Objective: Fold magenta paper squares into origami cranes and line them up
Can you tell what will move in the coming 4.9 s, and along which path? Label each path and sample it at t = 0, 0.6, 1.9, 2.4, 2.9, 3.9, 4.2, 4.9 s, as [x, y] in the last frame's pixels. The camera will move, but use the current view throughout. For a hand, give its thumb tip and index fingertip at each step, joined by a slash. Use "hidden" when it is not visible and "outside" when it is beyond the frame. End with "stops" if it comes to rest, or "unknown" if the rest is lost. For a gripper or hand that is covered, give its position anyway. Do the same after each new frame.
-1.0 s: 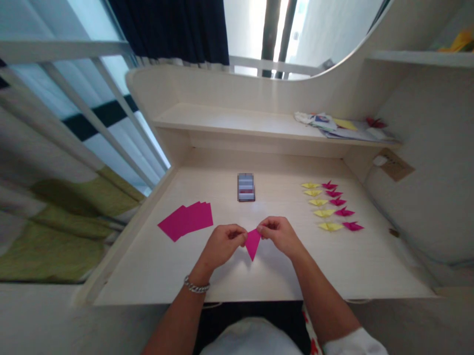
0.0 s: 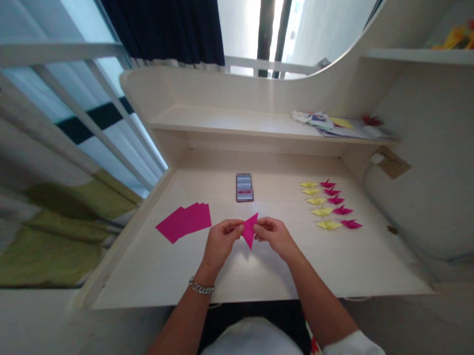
left hand: [245, 228]/[245, 223] [253, 236]/[246, 228] [246, 225]/[245, 224] [249, 229]/[248, 227] [248, 230]/[243, 224] [249, 229]/[244, 217] [253, 236]/[250, 223] [255, 234]/[249, 224]
right hand: [257, 224]/[255, 228] [252, 229]/[250, 229] [257, 229]/[251, 231] [253, 234]/[251, 229] [252, 232]/[254, 226] [257, 224]/[259, 214] [260, 228]/[258, 222] [258, 227]/[255, 224]

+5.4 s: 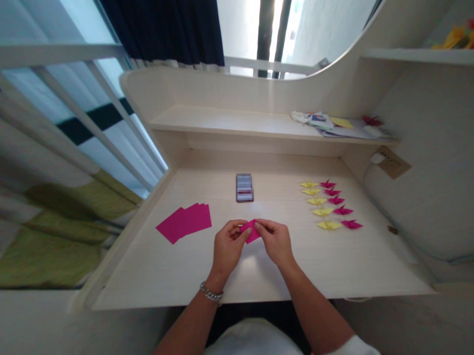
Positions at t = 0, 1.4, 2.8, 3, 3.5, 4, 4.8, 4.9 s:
folded magenta paper: [251, 232] [253, 228] [248, 222] [250, 223] [250, 234] [248, 233] [251, 240] [251, 240]
left hand: [253, 230]/[248, 224] [254, 234]/[248, 225] [252, 231]/[243, 222] [253, 231]/[249, 229] [250, 230]/[249, 229] [246, 226]/[246, 227] [251, 236]/[250, 233] [250, 236]/[250, 233]
right hand: [256, 225]/[252, 222] [257, 221]/[256, 219] [260, 222]/[260, 224] [255, 228]/[256, 235] [254, 229]/[254, 235] [254, 228]/[253, 232] [254, 238]/[252, 235] [254, 238]/[252, 234]

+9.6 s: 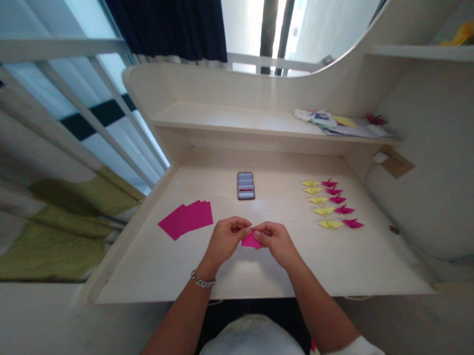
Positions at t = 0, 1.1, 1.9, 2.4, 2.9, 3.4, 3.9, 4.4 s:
folded magenta paper: [251, 240] [250, 240] [250, 240] [240, 228] [252, 246] [251, 222] [254, 227] [252, 236]
left hand: [252, 230]/[251, 227] [252, 229]/[250, 223] [252, 231]/[245, 221] [242, 220]/[232, 212] [243, 240]/[246, 233] [259, 230]/[258, 226] [256, 231]/[256, 229] [256, 234]/[257, 233]
right hand: [253, 234]/[252, 233] [253, 234]/[254, 240] [255, 236]/[254, 242] [258, 234]/[257, 236] [258, 239]/[258, 241] [259, 221]/[260, 225] [260, 225]/[261, 226] [259, 233]/[259, 231]

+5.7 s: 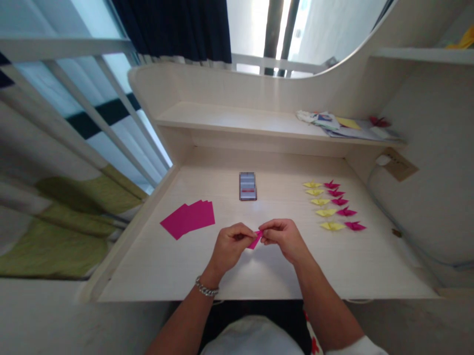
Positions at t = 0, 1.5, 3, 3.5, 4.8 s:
left hand: [255, 237]/[256, 238] [256, 235]/[257, 233] [252, 231]/[252, 237] [248, 229]/[249, 235] [250, 233]/[251, 239]
right hand: [263, 234]/[260, 229] [259, 233]/[257, 235] [257, 234]/[258, 238] [260, 227]/[259, 233] [269, 239]/[265, 243]

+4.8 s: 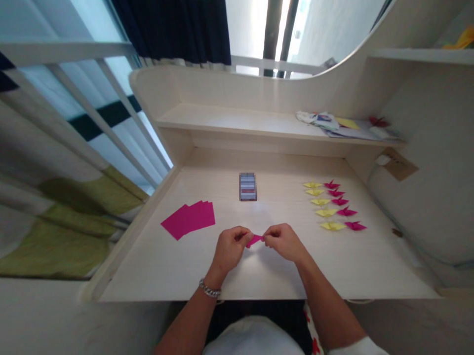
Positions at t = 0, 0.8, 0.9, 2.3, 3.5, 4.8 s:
folded magenta paper: [254, 240] [254, 244] [257, 239] [253, 240] [258, 237] [255, 221]
left hand: [250, 233]/[251, 238] [251, 238]/[257, 241] [249, 240]/[254, 244] [253, 230]/[254, 229] [249, 237]/[251, 240] [252, 225]/[251, 215]
right hand: [270, 239]/[266, 243] [260, 232]/[260, 235] [264, 228]/[264, 232] [257, 233]/[254, 236] [261, 232]/[260, 235] [263, 219]/[260, 223]

